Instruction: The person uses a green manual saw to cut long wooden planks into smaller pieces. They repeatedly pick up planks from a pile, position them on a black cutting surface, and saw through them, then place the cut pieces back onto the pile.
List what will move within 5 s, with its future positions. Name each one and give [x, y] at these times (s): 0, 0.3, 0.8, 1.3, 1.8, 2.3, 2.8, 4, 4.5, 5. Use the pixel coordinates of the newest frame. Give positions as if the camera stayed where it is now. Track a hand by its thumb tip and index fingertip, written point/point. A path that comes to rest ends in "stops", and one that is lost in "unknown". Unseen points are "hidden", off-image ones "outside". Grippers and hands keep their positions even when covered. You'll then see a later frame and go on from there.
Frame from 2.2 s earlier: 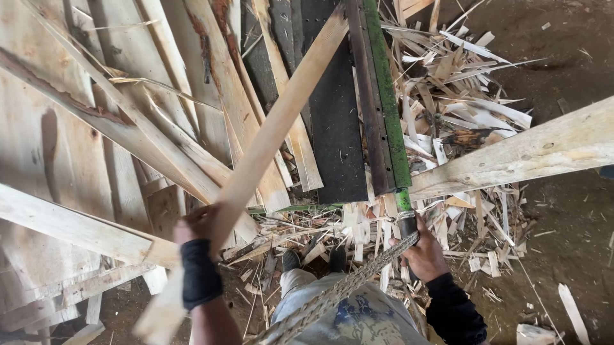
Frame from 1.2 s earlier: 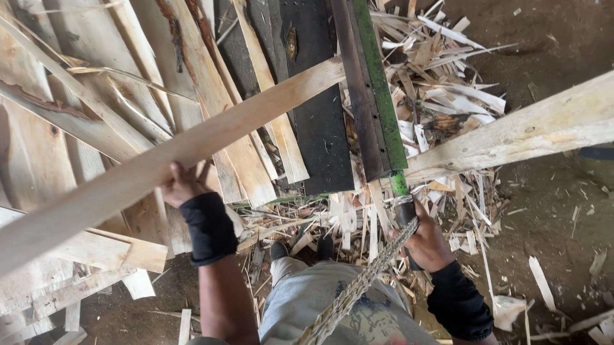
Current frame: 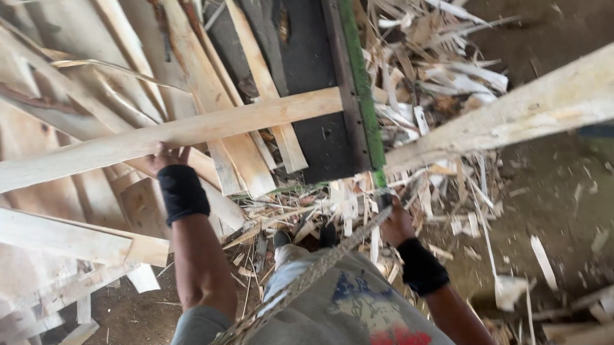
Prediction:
green lever cutter blade: [355, 84] [354, 69] [356, 45] stops
long pale wooden plank: [168, 136] [109, 153] [104, 216] outside outside stops
long plank with dark bark edge: [211, 86] [211, 86] [211, 86] [211, 86] [211, 86] [194, 50] [197, 59] [272, 66] [259, 86] [290, 78]
left hand: [158, 143]/[148, 141] [135, 152]/[121, 148] [122, 191]/[109, 185] outside [261, 169]/[231, 158] [252, 170]/[228, 165] [250, 161]/[239, 154] [288, 142]/[281, 133] [260, 150]/[252, 143] [293, 151]/[288, 140]
right hand: [374, 215]/[382, 199] [408, 214]/[390, 201] [312, 226]/[306, 222] [135, 216]/[124, 189] [308, 212]/[294, 210] [331, 232]/[331, 237] [309, 213]/[307, 199] [307, 220]/[307, 202] [305, 231]/[299, 211] [312, 218]/[310, 212]

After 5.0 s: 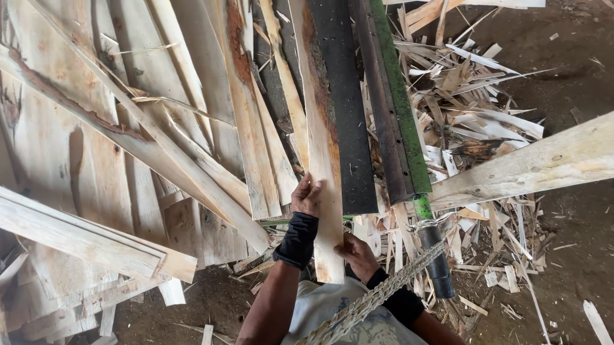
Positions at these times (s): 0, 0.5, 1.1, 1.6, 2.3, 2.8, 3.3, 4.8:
green lever cutter blade: [390, 101] [390, 101] [389, 93] [380, 97] [381, 110] [376, 118] [380, 115] [383, 117]
long plank with dark bark edge: [320, 120] [346, 130] [350, 113] [351, 102] [354, 114] [351, 124] [350, 122] [334, 152]
left hand: [318, 185]/[314, 174] [345, 219]/[336, 204] [362, 221]/[344, 191] [360, 195]/[343, 165] [362, 191]/[345, 163] [362, 188]/[343, 159] [357, 183]/[341, 164] [343, 237]/[340, 234]
right hand: [333, 252]/[332, 246] [362, 252]/[360, 245] [431, 239]/[422, 224] [404, 248]/[416, 221] [399, 249]/[416, 221] [415, 231]/[405, 231] [399, 250]/[411, 227] [357, 217]/[353, 217]

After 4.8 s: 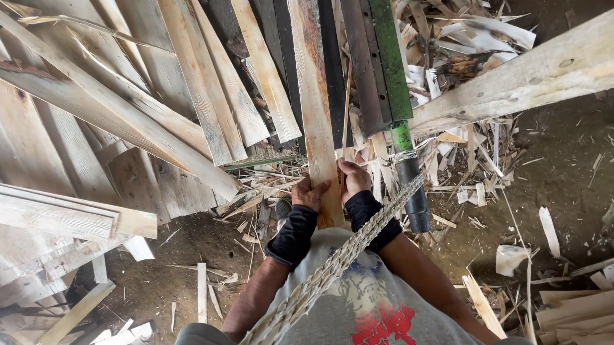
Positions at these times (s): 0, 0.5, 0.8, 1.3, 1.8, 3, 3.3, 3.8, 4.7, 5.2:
long plank with dark bark edge: [313, 86] [293, 91] [260, 96] [246, 122] [261, 129] [94, 180] outside outside stops
plank with reddish-brown patch: [201, 77] [201, 77] [201, 77] [201, 77] [201, 77] [201, 77] [201, 77] [201, 77] outside [163, 11]
left hand: [328, 183]/[325, 180] [298, 199]/[294, 187] [264, 237]/[264, 213] [251, 179]/[249, 173] [267, 212]/[264, 201] [170, 189]/[161, 174] outside [212, 167]/[186, 159] [227, 129]/[200, 122] [214, 116]/[209, 114]
right hand: [342, 160]/[338, 161] [364, 184]/[366, 181] [294, 166]/[297, 154] [263, 198]/[267, 186] [278, 132]/[290, 127] [224, 204]/[214, 183] [190, 261]/[188, 242] [136, 222]/[137, 194] [286, 225]/[288, 207] [321, 225]/[322, 213]

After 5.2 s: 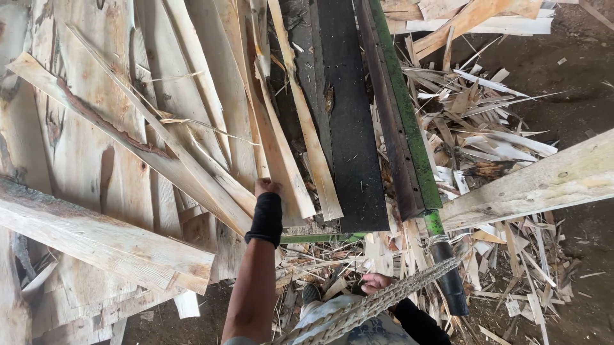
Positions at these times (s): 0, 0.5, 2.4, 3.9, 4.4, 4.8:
green lever cutter blade: [398, 110] [398, 110] [398, 110] [392, 119] [406, 115] [381, 132]
plank with reddish-brown patch: [267, 110] [299, 116] [237, 125] [312, 182] [328, 166] [323, 174]
left hand: [276, 182]/[271, 180] [304, 195]/[303, 172] [228, 292]/[228, 276] [280, 201]/[280, 198] [293, 172]/[294, 160] [296, 181]/[297, 175]
right hand: [362, 291]/[362, 280] [362, 283]/[360, 273] outside [438, 249]/[444, 221] [441, 256]/[450, 227] [401, 276]/[414, 260]

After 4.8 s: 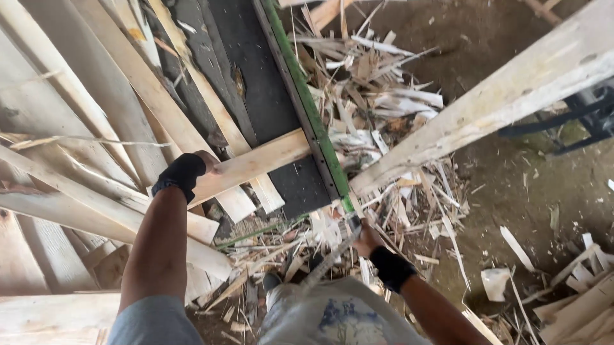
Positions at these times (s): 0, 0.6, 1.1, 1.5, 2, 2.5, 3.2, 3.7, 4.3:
green lever cutter blade: [302, 101] [314, 100] [314, 97] [317, 96] [312, 100] [319, 104] [308, 107] [302, 105] [302, 100]
plank with reddish-brown patch: [251, 166] [190, 179] [188, 174] [188, 174] [188, 174] [188, 174] [188, 174] [188, 174] [181, 164]
short pale plank piece: hidden hidden [266, 148] [285, 146] [289, 122] [289, 118] [231, 129] [105, 201] [105, 201]
left hand: [225, 177]/[224, 169] [184, 194]/[174, 186] [262, 174]/[255, 165] [288, 180]/[271, 156] [288, 155]/[275, 133] [291, 152]/[276, 129] [257, 164]/[243, 155] [185, 206]/[151, 202] [204, 211]/[180, 199]
right hand: [354, 241]/[362, 222] [368, 241]/[374, 210] [373, 235]/[371, 213] [373, 232]/[374, 199] [364, 232]/[373, 201] [372, 228]/[375, 200] [359, 231]/[365, 204] [357, 236]/[365, 214] [359, 234]/[364, 217]

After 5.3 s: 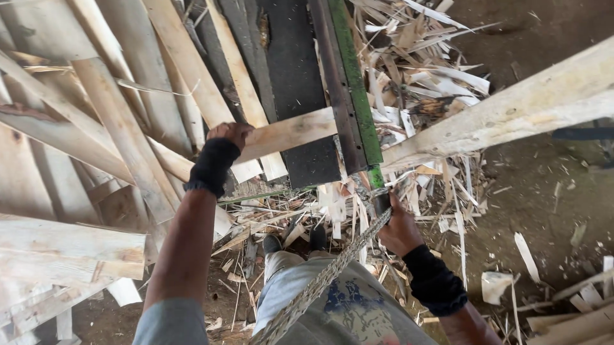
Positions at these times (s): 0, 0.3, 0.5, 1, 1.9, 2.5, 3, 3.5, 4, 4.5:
green lever cutter blade: [345, 81] [368, 76] [353, 86] [348, 86] [343, 67] [345, 50] [342, 60] [341, 66] [345, 65] [336, 55]
plank with reddish-brown patch: [283, 135] [299, 128] [297, 130] [265, 135] [149, 155] [120, 170] outside outside stops
short pale plank piece: [125, 139] [125, 139] [125, 139] [125, 139] [122, 121] [65, 125] outside outside stops
narrow tan wooden plank: [190, 65] [190, 65] [190, 65] [190, 65] [190, 65] [190, 65] [190, 65] [188, 73] [201, 64] [177, 91]
left hand: [245, 132]/[251, 128] [252, 125]/[257, 124] [255, 124]/[259, 123] [247, 153]/[249, 147] [170, 184]/[150, 181] [151, 199]/[130, 200] [75, 215]/[24, 222] [256, 163]/[221, 155] [244, 138]/[238, 136] [214, 170]/[208, 170]
right hand: [383, 222]/[385, 194] [404, 216]/[415, 196] [392, 210]/[389, 204] [374, 223]/[387, 211] [382, 228]/[391, 211] [392, 221]/[396, 204] [390, 224]/[394, 210] [376, 229]/[388, 216] [378, 232]/[390, 219] [380, 223]/[389, 210]

